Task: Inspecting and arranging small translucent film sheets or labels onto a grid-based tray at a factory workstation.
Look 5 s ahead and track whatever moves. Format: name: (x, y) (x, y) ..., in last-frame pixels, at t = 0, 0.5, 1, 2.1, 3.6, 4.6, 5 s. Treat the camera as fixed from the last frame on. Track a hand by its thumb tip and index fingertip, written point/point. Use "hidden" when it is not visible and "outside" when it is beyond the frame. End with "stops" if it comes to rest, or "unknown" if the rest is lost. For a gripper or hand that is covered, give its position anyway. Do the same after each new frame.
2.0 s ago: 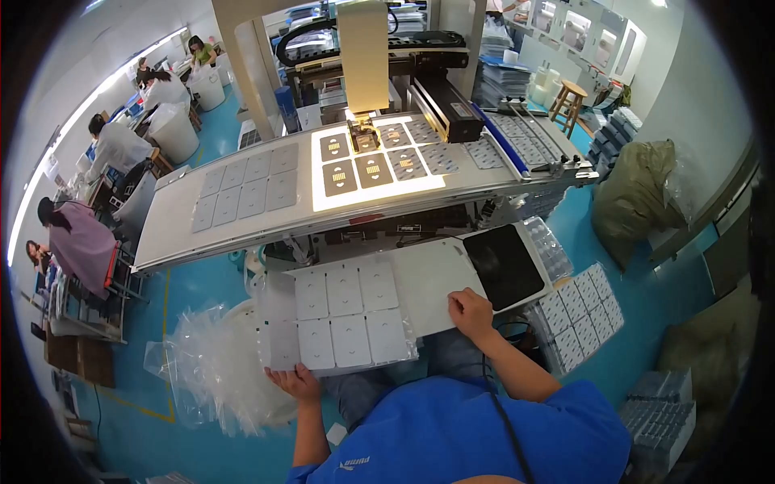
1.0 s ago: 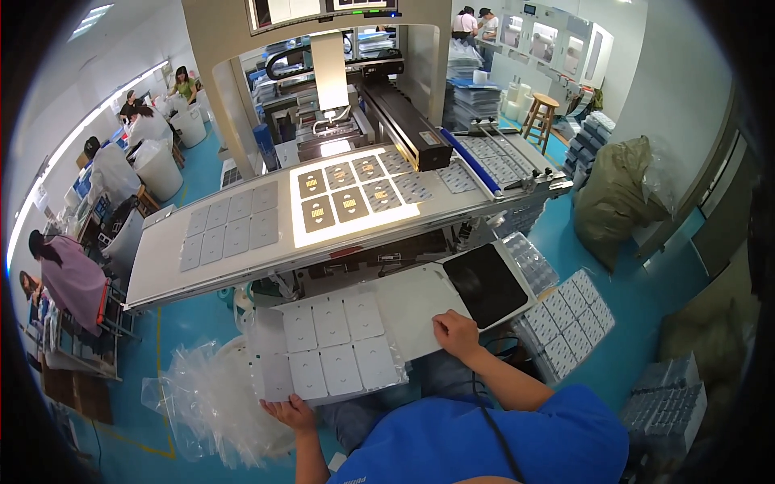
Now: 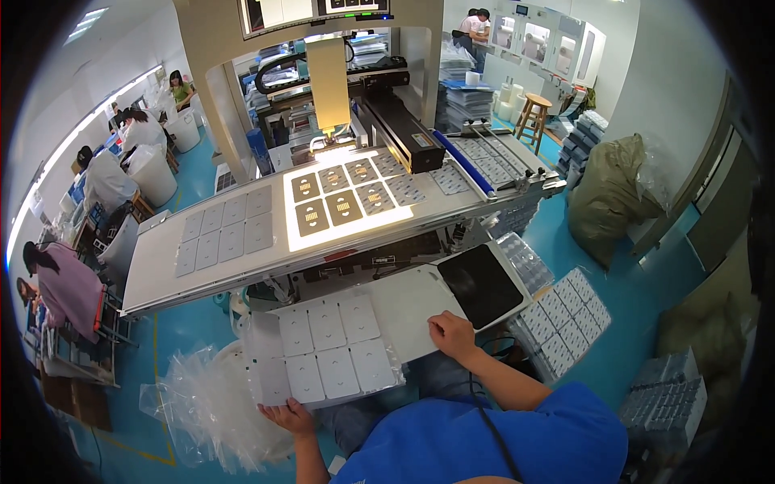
grey eight-panel film sheet: (318, 352) (318, 352) (319, 351) (316, 353) (314, 350) (218, 352) (135, 247)
left hand: (293, 398)/(280, 387) (293, 399)/(279, 387) (293, 398)/(280, 387) (292, 399)/(277, 386) (295, 398)/(285, 392) (169, 377)/(171, 368) (93, 284)/(99, 277)
right hand: (436, 325)/(436, 324) (437, 325)/(436, 323) (437, 325)/(435, 323) (436, 325)/(435, 324) (437, 322)/(436, 321) (460, 298)/(458, 294) (450, 311)/(449, 308)

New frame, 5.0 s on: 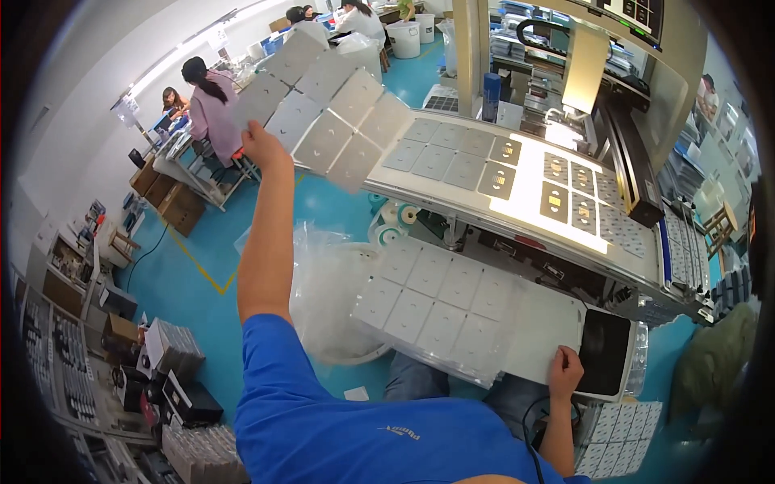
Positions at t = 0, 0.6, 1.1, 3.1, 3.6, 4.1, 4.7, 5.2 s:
grey eight-panel film sheet: (321, 111) (312, 125) (382, 145) stops
white sheet with blue-printed labels: (684, 254) (684, 254) (684, 254) (684, 254) (684, 254) (670, 347) (629, 442) (622, 437)
left hand: (257, 121)/(266, 118) (298, 154)/(291, 151) (316, 126)/(311, 122) (470, 327)/(471, 332) (470, 326)/(472, 331) (469, 316)/(463, 322) (470, 316)/(474, 324) (467, 312)/(472, 319)

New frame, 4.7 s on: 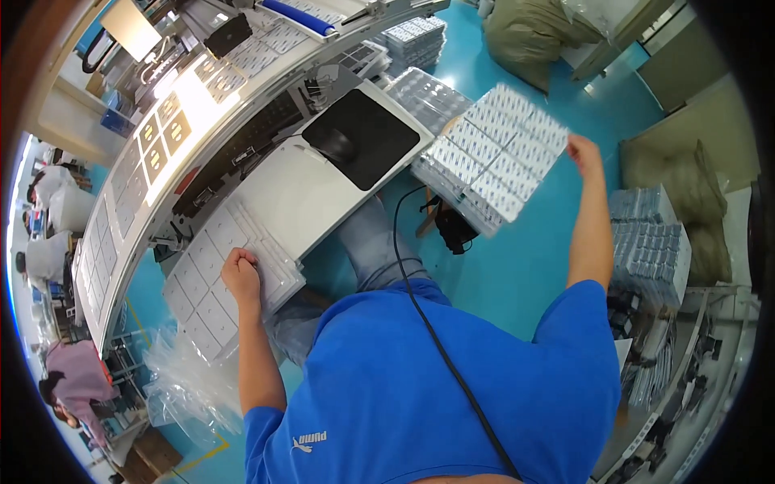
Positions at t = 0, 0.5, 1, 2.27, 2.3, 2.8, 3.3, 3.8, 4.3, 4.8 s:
white sheet with blue-printed labels: (500, 148) (487, 154) (467, 166) stops
left hand: (246, 263)/(255, 262) (241, 264)/(250, 262) (298, 265)/(293, 258) (314, 282)/(301, 257) (314, 281)/(301, 257) (314, 283)/(300, 261) (290, 286)/(284, 286) (293, 290)/(286, 290) (304, 286)/(296, 284) (295, 288)/(285, 281)
right hand: (573, 136)/(570, 138) (554, 139)/(552, 139) (534, 114)/(542, 114) (327, 250)/(324, 245) (326, 250)/(323, 245) (325, 254)/(328, 253) (307, 257)/(313, 260) (304, 274)/(306, 277) (310, 264)/(311, 267) (306, 272)/(306, 273)

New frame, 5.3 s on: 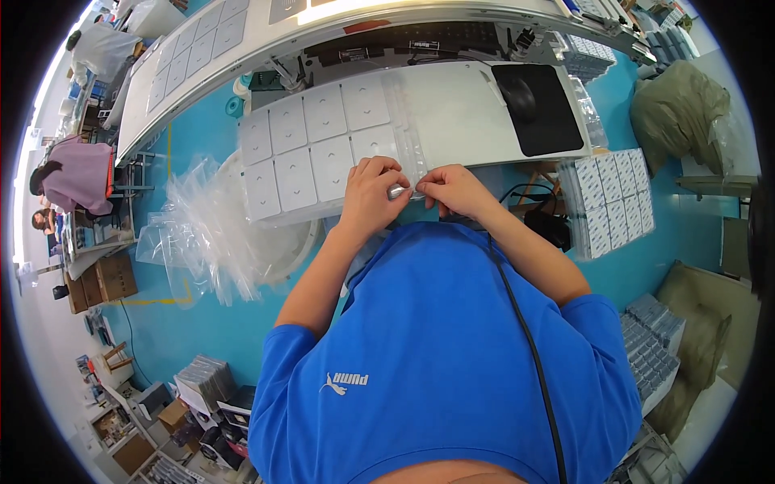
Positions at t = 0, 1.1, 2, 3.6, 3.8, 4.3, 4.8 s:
clear plastic film: (325, 145) (322, 154) (316, 143) (307, 150) (291, 157) (171, 203) (193, 215)
left hand: (409, 192)/(406, 187) (410, 193)/(407, 189) (404, 170)/(397, 169) (370, 103)/(359, 112) (343, 102)/(333, 112) (108, 211)/(109, 221) (173, 223)/(157, 216)
right hand: (424, 188)/(421, 193) (421, 187)/(420, 196) (405, 179)/(408, 193) (401, 164)/(417, 119) (403, 162)/(417, 117) (408, 163)/(418, 120) (408, 168)/(421, 124)

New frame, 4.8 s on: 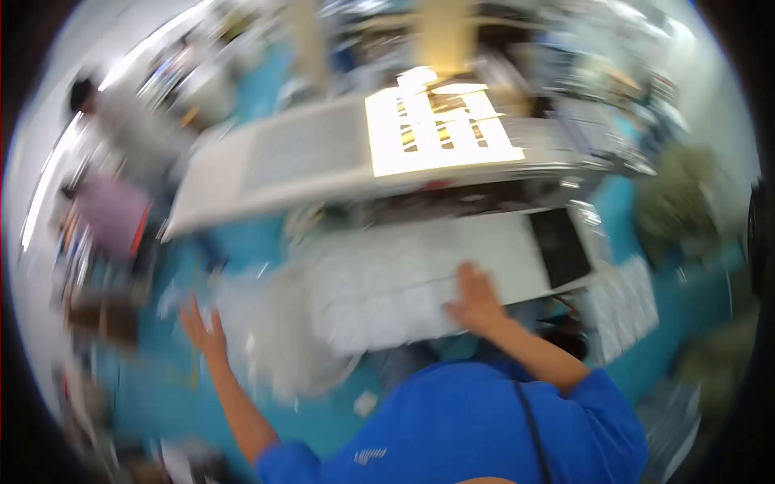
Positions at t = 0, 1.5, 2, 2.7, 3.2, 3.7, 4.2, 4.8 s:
grey eight-panel film sheet: (394, 288) (406, 295) (359, 299) (176, 178) (189, 196) (214, 177) (204, 177) (215, 163)
left hand: (214, 315)/(197, 303) (368, 345)/(385, 356) (306, 312)/(309, 308) (110, 196)/(122, 192) (158, 220)/(159, 219) (188, 214)/(184, 214) (184, 198)/(181, 200) (337, 213)/(341, 208)
right hand: (450, 306)/(464, 268) (493, 310)/(498, 318) (502, 265)/(504, 263) (504, 272)/(507, 275) (504, 278)/(508, 280) (509, 278)/(512, 279) (502, 274)/(505, 277) (495, 281)/(499, 284)

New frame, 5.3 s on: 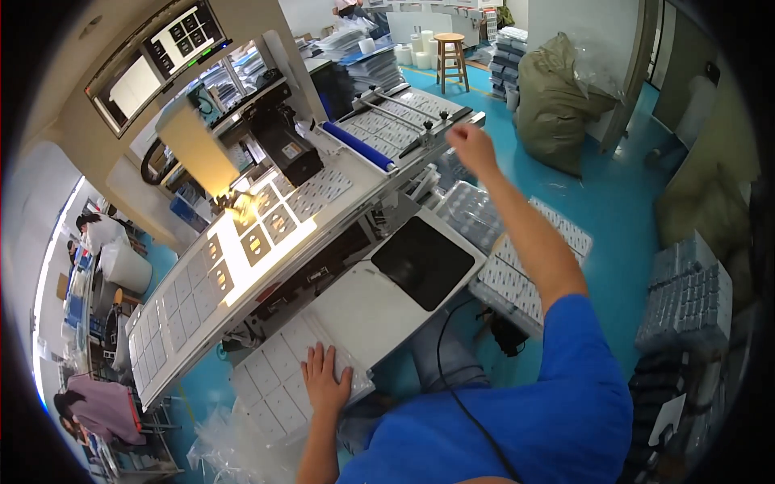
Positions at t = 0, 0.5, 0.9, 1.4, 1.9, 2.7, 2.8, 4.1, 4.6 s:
white sheet with blue-printed labels: (394, 123) (397, 123) (430, 105) (562, 73) (580, 215) (537, 260) (535, 269) stops
left hand: (353, 371)/(335, 349) (353, 377)/(336, 354) (351, 373)/(334, 351) (351, 375)/(336, 353) (346, 367)/(333, 346) (342, 369)/(329, 348) (341, 376)/(331, 356) (368, 385)/(361, 377) (362, 385)/(358, 385)
right hand: (451, 137)/(454, 137) (458, 106)/(459, 106) (483, 84)/(486, 83) (569, 48)/(564, 39) (631, 143)/(629, 139) (588, 220)/(589, 218) (587, 213)/(589, 209) (382, 375)/(383, 374) (370, 376)/(372, 381)

